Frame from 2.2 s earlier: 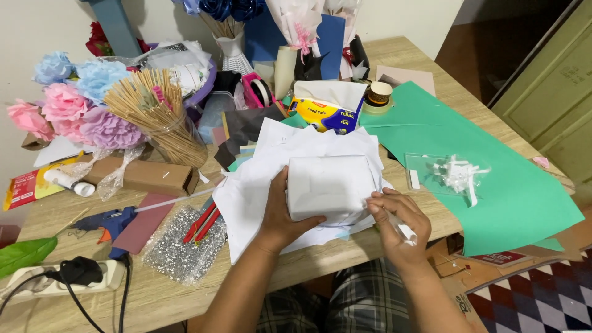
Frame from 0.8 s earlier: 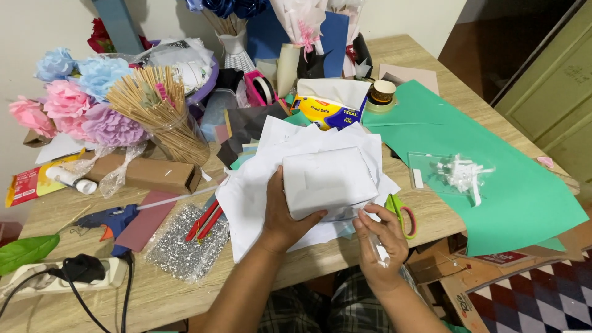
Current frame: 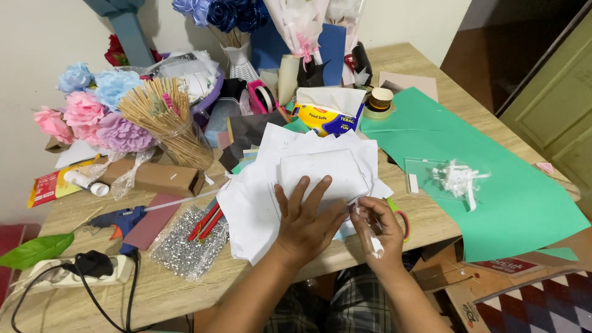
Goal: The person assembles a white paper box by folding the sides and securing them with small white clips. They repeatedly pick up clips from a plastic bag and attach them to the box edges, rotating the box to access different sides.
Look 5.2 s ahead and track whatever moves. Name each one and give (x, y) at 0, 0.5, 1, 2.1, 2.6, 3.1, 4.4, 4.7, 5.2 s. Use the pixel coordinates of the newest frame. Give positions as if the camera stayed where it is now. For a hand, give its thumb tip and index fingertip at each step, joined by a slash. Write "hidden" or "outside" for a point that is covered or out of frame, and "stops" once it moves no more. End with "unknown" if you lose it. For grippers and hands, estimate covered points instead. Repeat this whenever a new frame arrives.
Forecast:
long white tape backing strip: (376, 244) (367, 239) (365, 253) (359, 227) (363, 234) (364, 243) hidden hidden hidden
left hand: (347, 212)/(341, 204) (351, 207)/(351, 210) (355, 211)/(351, 216) (353, 210)/(349, 213) (358, 208)/(350, 216) (350, 210)/(349, 219) (348, 206)/(343, 207) stops
right hand: (353, 215)/(361, 201) (371, 229)/(376, 193) (367, 211)/(364, 210) (365, 220)/(363, 217) (369, 219)/(364, 230) (368, 226)/(364, 236) (447, 184)/(464, 196) (446, 183)/(479, 186) (419, 190)/(428, 189)

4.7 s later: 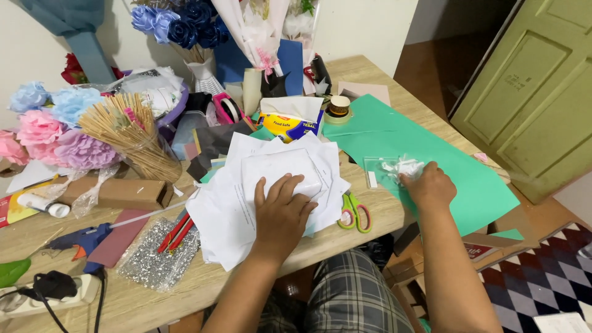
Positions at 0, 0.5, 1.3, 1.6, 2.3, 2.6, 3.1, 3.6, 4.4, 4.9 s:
small white tape backing piece: hidden hidden (311, 201) (312, 204) (364, 186) (384, 178) (417, 167) hidden hidden hidden
left hand: (314, 201)/(305, 202) (305, 202)/(305, 201) (307, 204)/(307, 204) (305, 203)/(303, 206) (302, 202)/(301, 204) (297, 196)/(297, 197) (301, 196)/(301, 197) (302, 196)/(301, 197) (305, 203)/(305, 192) (315, 228)/(313, 216)
right hand: (399, 177)/(427, 178) (375, 185)/(383, 183) (313, 203)/(315, 204) (316, 202)/(316, 206) (318, 217)/(319, 219) (320, 228)/(320, 232) (420, 167)/(421, 166) (414, 183)/(411, 177) (414, 184)/(412, 162) (355, 215)/(385, 163)

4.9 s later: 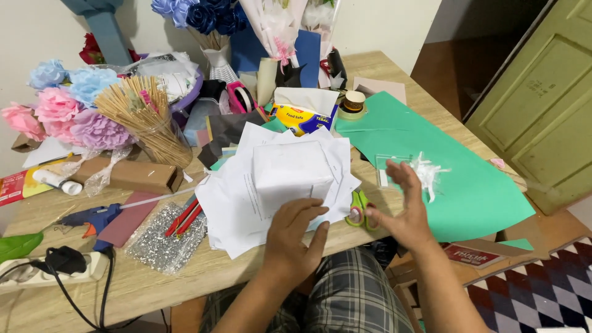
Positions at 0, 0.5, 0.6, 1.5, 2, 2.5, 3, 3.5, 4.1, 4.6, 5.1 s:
small white tape backing piece: hidden (364, 249) (362, 252) (350, 242) (347, 239) (424, 171) hidden hidden hidden hidden hidden
left hand: (326, 223)/(325, 211) (355, 243)/(356, 246) (353, 245)/(354, 246) (342, 240)/(342, 238) (340, 237)/(340, 237) (325, 235)/(324, 227) (307, 230)/(303, 216) (298, 228)/(295, 214) (272, 209)/(246, 189) (268, 225)/(253, 205) (266, 226)/(254, 205)
right hand: (366, 213)/(401, 161) (414, 260)/(359, 199) (413, 261)/(362, 199) (353, 246)/(352, 239) (350, 243)/(348, 238) (427, 170)/(428, 175) (428, 175)/(442, 168) (432, 171)/(437, 171) (328, 209)/(336, 182) (305, 223)/(310, 207) (309, 214)/(322, 199)

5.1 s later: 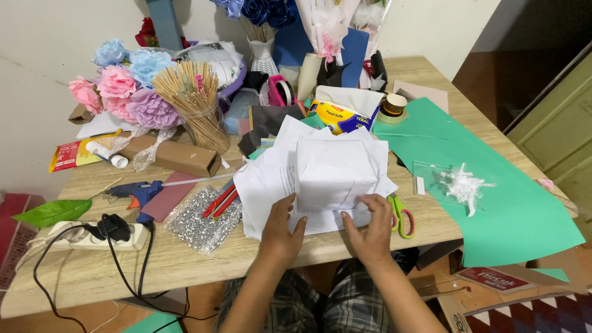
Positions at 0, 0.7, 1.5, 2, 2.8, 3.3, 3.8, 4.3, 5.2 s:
white paper-wrapped box: (336, 174) (348, 179) (320, 194) (325, 192) (328, 184) (335, 189) (344, 199) stops
left hand: (303, 219)/(292, 197) (315, 223)/(298, 194) (321, 229)/(316, 210) (332, 225)/(287, 185) (325, 228)/(288, 186) (330, 234)/(297, 198) (336, 241)/(306, 210) stops
right hand: (345, 212)/(360, 199) (368, 202)/(387, 186) (353, 207)/(360, 185) (340, 232)/(342, 193) (320, 227)/(324, 183) (329, 238)/(339, 205) (338, 244)/(350, 213) (342, 244)/(355, 215) (345, 244)/(357, 216)

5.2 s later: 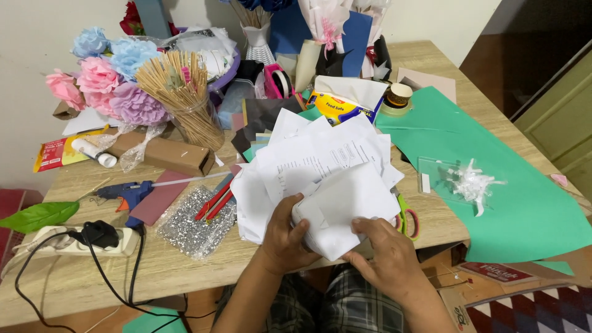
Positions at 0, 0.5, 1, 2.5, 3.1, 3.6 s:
right hand: (344, 251)/(357, 223) (346, 248)/(356, 224) (349, 252)/(360, 222) (361, 226)/(355, 213) (357, 226)/(365, 233) (341, 262)/(334, 230)

